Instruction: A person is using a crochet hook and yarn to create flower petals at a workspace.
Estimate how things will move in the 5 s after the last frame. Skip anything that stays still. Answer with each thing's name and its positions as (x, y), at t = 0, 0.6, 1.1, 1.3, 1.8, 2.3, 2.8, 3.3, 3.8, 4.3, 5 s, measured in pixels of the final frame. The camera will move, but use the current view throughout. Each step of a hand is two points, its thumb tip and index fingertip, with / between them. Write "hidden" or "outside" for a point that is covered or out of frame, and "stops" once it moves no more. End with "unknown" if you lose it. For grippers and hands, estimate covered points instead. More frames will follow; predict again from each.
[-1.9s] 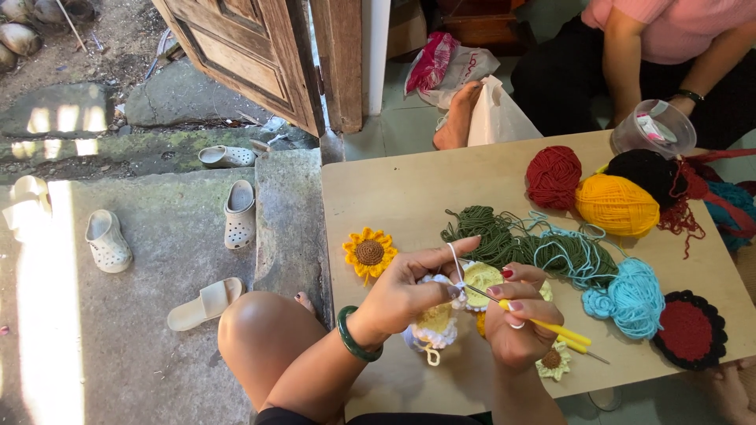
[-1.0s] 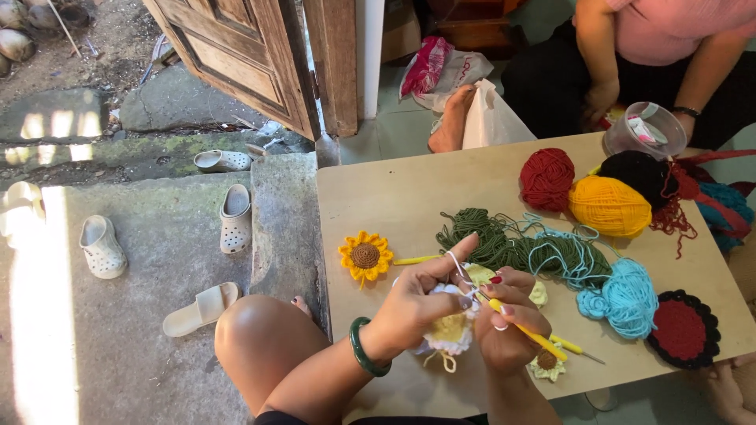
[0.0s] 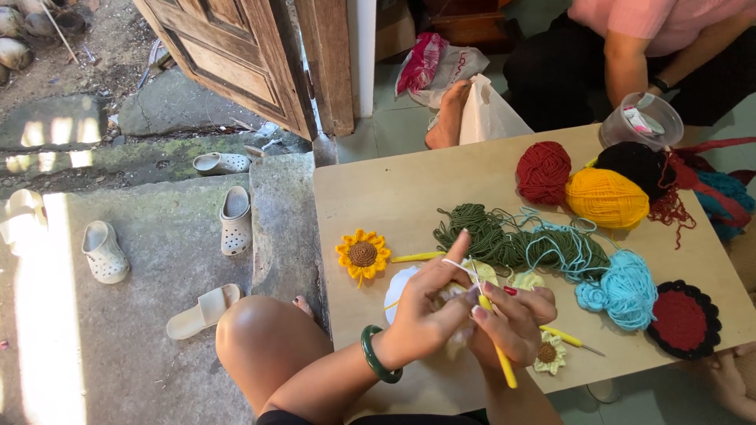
yellow-handled crochet hook: (494, 331) (526, 309) (516, 298) (526, 292) (527, 288) (527, 281) (526, 290) (530, 300) (506, 331) (502, 337) (533, 310)
white and yellow crochet flower in progress: (458, 316) (427, 317) (461, 316) (464, 308) (474, 305) (470, 307) (445, 298) (448, 302) (456, 296) (459, 296) (478, 309)
left hand: (469, 296)/(464, 296) (443, 293)/(444, 294) (476, 298)/(476, 237) (464, 285)/(476, 284) (477, 291)/(474, 236) (469, 293)/(460, 224) (446, 280)/(443, 215) (444, 279)/(446, 221) (444, 276)/(445, 227) (452, 273)/(442, 221) (469, 290)/(460, 217)
right hand: (472, 307)/(476, 317) (513, 303)/(510, 306) (495, 298)/(499, 292) (509, 292)/(511, 285) (509, 287)/(511, 282) (515, 280)/(516, 275) (511, 287)/(509, 280) (508, 289)/(509, 281) (488, 311)/(493, 306) (489, 316)/(488, 312) (510, 297)/(521, 306)

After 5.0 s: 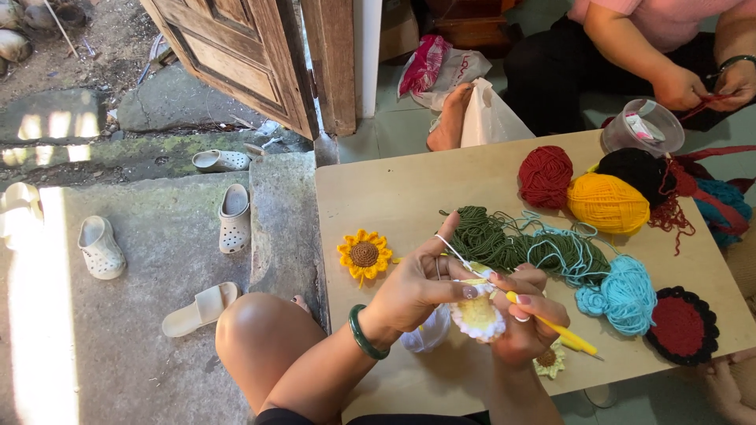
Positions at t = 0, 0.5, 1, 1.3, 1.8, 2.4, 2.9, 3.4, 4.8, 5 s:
yellow-handled crochet hook: (534, 313) (533, 310) (527, 289) (523, 299) (518, 291) (516, 291) (516, 294) (506, 309) (522, 317) (513, 313)
white and yellow crochet flower in progress: (478, 311) (444, 305) (442, 298) (440, 303) (433, 309) (433, 313) (430, 319) (442, 315) (466, 320) (450, 319)
left hand: (471, 292)/(462, 218) (442, 286)/(439, 211) (459, 292)/(448, 216) (453, 284)/(443, 209) (443, 292)/(444, 284) (438, 297)/(451, 223) (428, 304)/(443, 291) (445, 295)/(462, 239) (482, 298)/(482, 230) (462, 298)/(469, 283)
right hand: (511, 299)/(521, 308) (513, 301)/(513, 301) (516, 289)/(510, 282) (508, 296)/(501, 292) (507, 293)/(499, 291) (505, 292)/(496, 291) (499, 294)/(492, 298) (484, 305)/(487, 300) (508, 319)/(506, 309) (505, 316)/(503, 310)

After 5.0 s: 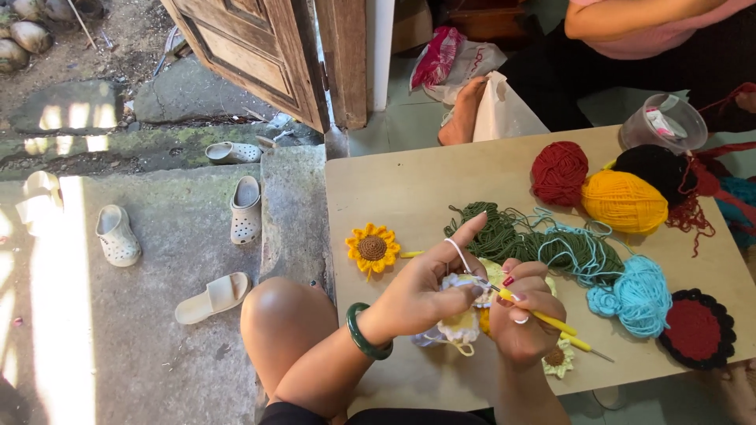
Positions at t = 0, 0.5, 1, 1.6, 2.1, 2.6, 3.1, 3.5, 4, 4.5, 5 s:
yellow-handled crochet hook: (526, 308) (526, 304) (526, 305) (529, 293) (524, 322) (527, 306) (532, 298) (521, 313) (533, 299) (533, 295) (528, 293)
white and yellow crochet flower in progress: (461, 312) (448, 306) (440, 307) (441, 308) (471, 326) (447, 319) (436, 318) (458, 308) (452, 318) (437, 316) (456, 309)
left hand: (474, 291)/(481, 276) (465, 281)/(480, 230) (452, 285)/(463, 280) (460, 286)/(462, 285) (489, 298)/(490, 297) (462, 291)/(463, 293) (458, 291)/(459, 291) (473, 283)/(465, 283) (464, 289)/(466, 293) (458, 288)/(449, 289) (469, 287)/(472, 283)
right hand: (518, 311)/(516, 304) (516, 305)/(516, 302) (519, 309)/(515, 305) (536, 295)/(523, 294) (510, 321)/(521, 313) (520, 308)/(518, 305) (541, 303)/(527, 303) (508, 299)/(502, 299) (527, 300)/(524, 298) (533, 298)/(527, 297) (516, 299)/(521, 286)

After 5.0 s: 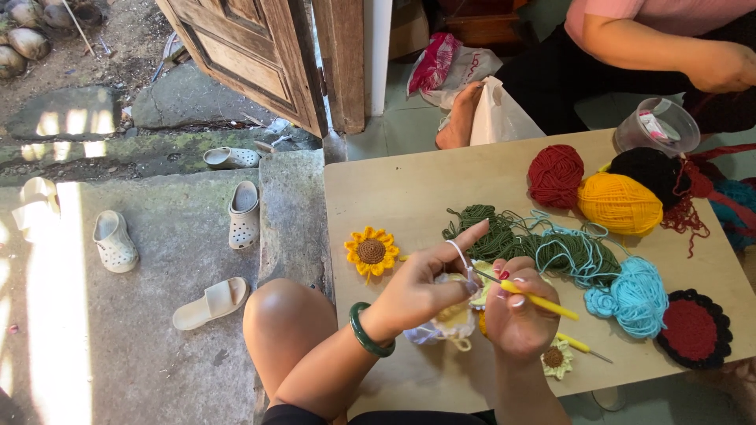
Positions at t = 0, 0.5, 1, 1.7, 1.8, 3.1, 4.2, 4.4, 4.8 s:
yellow-handled crochet hook: (524, 294) (526, 287) (526, 286) (536, 279) (536, 281) (531, 329) (532, 323) (539, 322) (526, 306)
white and yellow crochet flower in progress: (454, 311) (480, 299) (487, 300) (484, 303) (482, 302) (480, 285) (491, 290) (489, 296) (452, 303)
left hand: (467, 288)/(469, 284) (490, 294)/(490, 273) (494, 292)/(489, 228) (490, 288)/(485, 278) (485, 287)/(481, 277) (461, 273)/(478, 241) (490, 283)/(471, 212) (484, 287)/(482, 221) (453, 288)/(451, 217)
right hand: (513, 300)/(518, 287) (517, 290)/(517, 284) (519, 292)/(521, 287) (533, 284)/(535, 281) (533, 285)/(535, 282) (514, 312)/(514, 308) (523, 302)/(520, 313) (524, 311)/(525, 316) (518, 306)/(513, 305)

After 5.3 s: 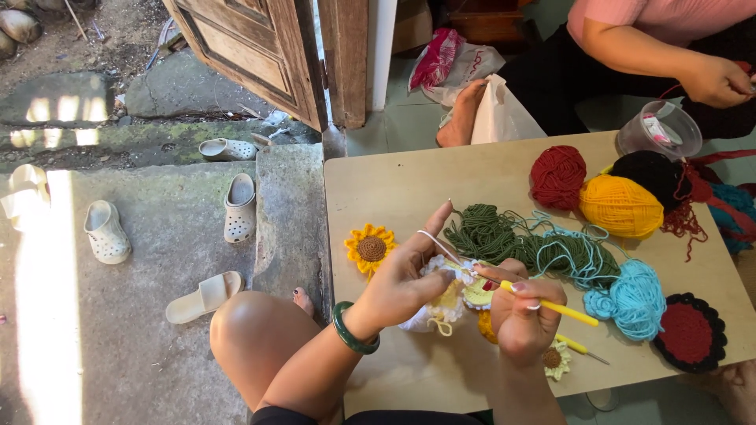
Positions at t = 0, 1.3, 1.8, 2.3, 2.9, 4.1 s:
yellow-handled crochet hook: (532, 297) (533, 307) (536, 308) (535, 298) (535, 291) (520, 278)
white and yellow crochet flower in progress: (446, 294) (468, 314) (463, 310) (450, 300) (448, 298) (467, 293)
left hand: (446, 275)/(460, 258) (468, 297)/(455, 210) (460, 294)/(446, 202) (460, 280)/(444, 198) (470, 293)/(461, 204) (461, 280)/(460, 271)
right hand: (529, 299)/(517, 292) (531, 313)/(525, 312) (540, 316)/(529, 314) (542, 302)/(526, 297) (539, 293)/(523, 290) (530, 284)/(516, 280)

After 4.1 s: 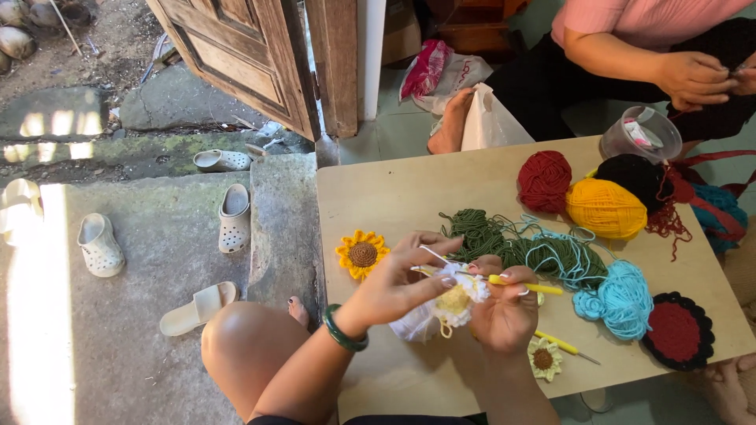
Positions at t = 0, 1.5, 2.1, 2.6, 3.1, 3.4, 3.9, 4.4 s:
yellow-handled crochet hook: (508, 281) (512, 299) (510, 302) (515, 301) (519, 301) (519, 304) stops
white and yellow crochet flower in progress: (456, 296) (461, 291) (460, 302) (451, 299) (440, 304) (436, 306) stops
left hand: (450, 284)/(450, 276) (469, 278)/(467, 223) (471, 282)/(464, 222) (460, 274)/(447, 210) (455, 289)/(454, 218) (452, 293)/(455, 220) (446, 293)/(452, 283) (444, 294)/(449, 284)
right hand: (518, 286)/(505, 282) (503, 295)/(497, 287) (504, 302)/(500, 298) (511, 300)/(508, 294) (520, 301)/(512, 296) (516, 305)/(511, 303) (520, 304)/(511, 302) (519, 301)/(507, 297)

